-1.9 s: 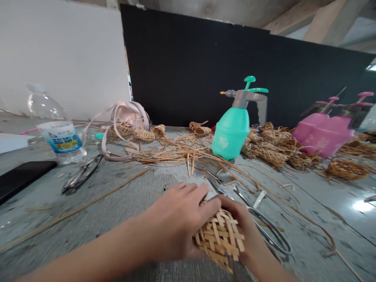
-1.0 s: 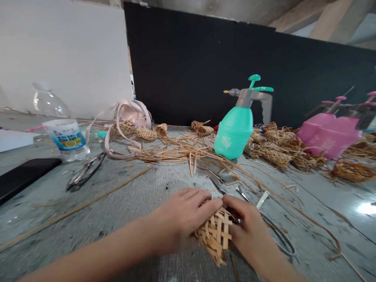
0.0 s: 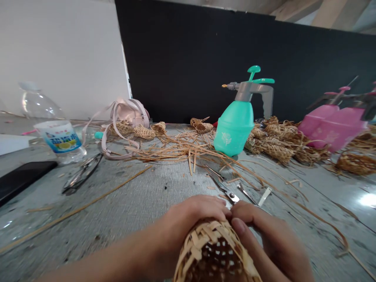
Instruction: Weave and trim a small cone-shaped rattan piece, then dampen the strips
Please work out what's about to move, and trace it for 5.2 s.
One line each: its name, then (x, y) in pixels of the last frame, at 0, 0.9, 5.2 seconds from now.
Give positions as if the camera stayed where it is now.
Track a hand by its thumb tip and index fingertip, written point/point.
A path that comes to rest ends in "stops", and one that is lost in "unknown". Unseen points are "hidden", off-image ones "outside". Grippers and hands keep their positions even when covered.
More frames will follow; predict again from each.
small woven rattan cone: (214, 255) (211, 245) (213, 208)
right hand: (237, 223)/(234, 244) (235, 230)/(239, 246) (242, 217)/(229, 189)

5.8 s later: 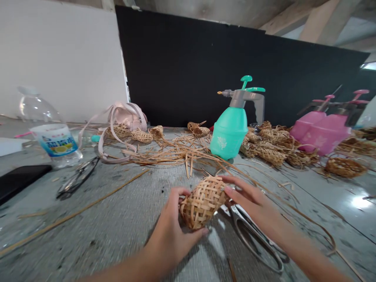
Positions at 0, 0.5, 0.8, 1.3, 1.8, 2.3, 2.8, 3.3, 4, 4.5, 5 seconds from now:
small woven rattan cone: (203, 202) (203, 202) (198, 200) (198, 196) (190, 202) (190, 200) (192, 202) (191, 203) (196, 200) stops
silver metal scissors: (238, 217) (236, 208) (238, 191) (252, 187) (246, 197) (249, 197) (248, 198) (246, 198) (245, 207) stops
left hand: (202, 227)/(191, 197) (201, 227)/(191, 202) (195, 222)/(189, 195) (194, 218)/(188, 191) (196, 219)/(183, 194) (194, 218)/(184, 192) (183, 225)/(186, 203) (182, 227)/(191, 203) (194, 220)/(186, 201) (193, 222)/(190, 208) (193, 222)/(192, 212)
right hand: (226, 185)/(219, 179) (246, 218)/(233, 199) (252, 202)/(242, 190) (242, 195)/(243, 177) (269, 203)/(244, 186) (273, 197)/(248, 185) (273, 198)/(248, 186) (274, 202)/(247, 188) (268, 207)/(243, 195) (275, 214)/(242, 197) (272, 206)/(245, 198)

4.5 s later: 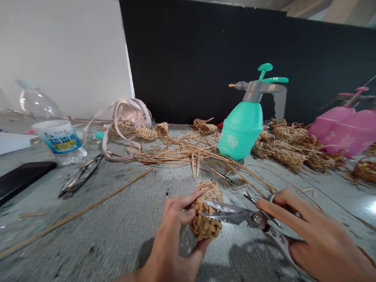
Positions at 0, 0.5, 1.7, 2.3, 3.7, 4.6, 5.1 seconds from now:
small woven rattan cone: (207, 211) (208, 212) (208, 210) (209, 210) (211, 210) (221, 219) (234, 240)
silver metal scissors: (266, 223) (266, 223) hidden (263, 224) (265, 226) (281, 200) (281, 212)
left hand: (202, 234)/(199, 221) (202, 235)/(201, 225) (205, 233)/(199, 222) (203, 231)/(199, 221) (203, 235)/(201, 224) (199, 246)/(223, 258) unknown
right hand: (302, 231)/(260, 208) (299, 222)/(264, 210) unknown

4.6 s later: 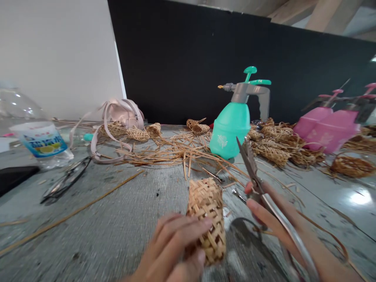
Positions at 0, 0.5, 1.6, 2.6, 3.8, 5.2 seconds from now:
small woven rattan cone: (207, 219) (220, 239) (190, 207) (209, 218) (212, 219) (213, 223)
silver metal scissors: (263, 197) (262, 209) (234, 198) (239, 201) stops
right hand: (252, 203)/(252, 195) (236, 214)/(236, 209) (240, 212)/(228, 202) (227, 234)/(225, 223) (227, 230)/(224, 223) (229, 240)/(219, 232)

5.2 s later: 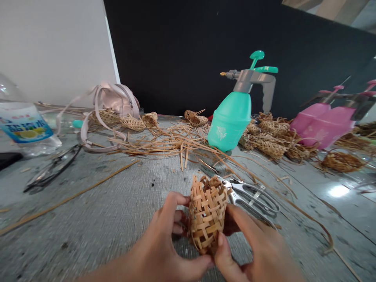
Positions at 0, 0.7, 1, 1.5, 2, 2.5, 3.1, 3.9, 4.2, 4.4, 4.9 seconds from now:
small woven rattan cone: (208, 213) (196, 199) (195, 201) (195, 207) (193, 205) (194, 209) (194, 211) (198, 215) (197, 214) (196, 215) (196, 218)
left hand: (206, 257)/(188, 209) (206, 239)/(183, 199) (204, 239)/(180, 203) (205, 244)/(181, 208) (197, 231)/(178, 215) (194, 234)/(179, 221) (193, 238)/(182, 221) (197, 239)/(189, 224) (196, 246)/(200, 216) (197, 245)/(204, 216) (197, 251)/(203, 223)
right hand: (225, 230)/(214, 222) (212, 223)/(213, 218) (209, 219)/(211, 217) (210, 221)/(213, 221) (214, 222)/(210, 216) (210, 225)/(208, 222) (206, 226)/(205, 228) (209, 223)/(213, 227) (211, 216)/(215, 218) (209, 220)/(211, 223) (211, 228)/(209, 218)

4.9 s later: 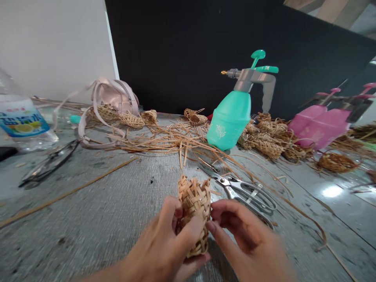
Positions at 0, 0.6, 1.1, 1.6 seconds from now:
small woven rattan cone: (194, 214) (194, 213) (201, 203) (218, 205)
left hand: (195, 246)/(202, 218) (194, 248)/(205, 222) (197, 233)/(191, 195) (199, 254)/(213, 220)
right hand: (210, 223)/(208, 214) (209, 217)/(208, 213) (212, 205)/(214, 196) (219, 203)/(209, 190)

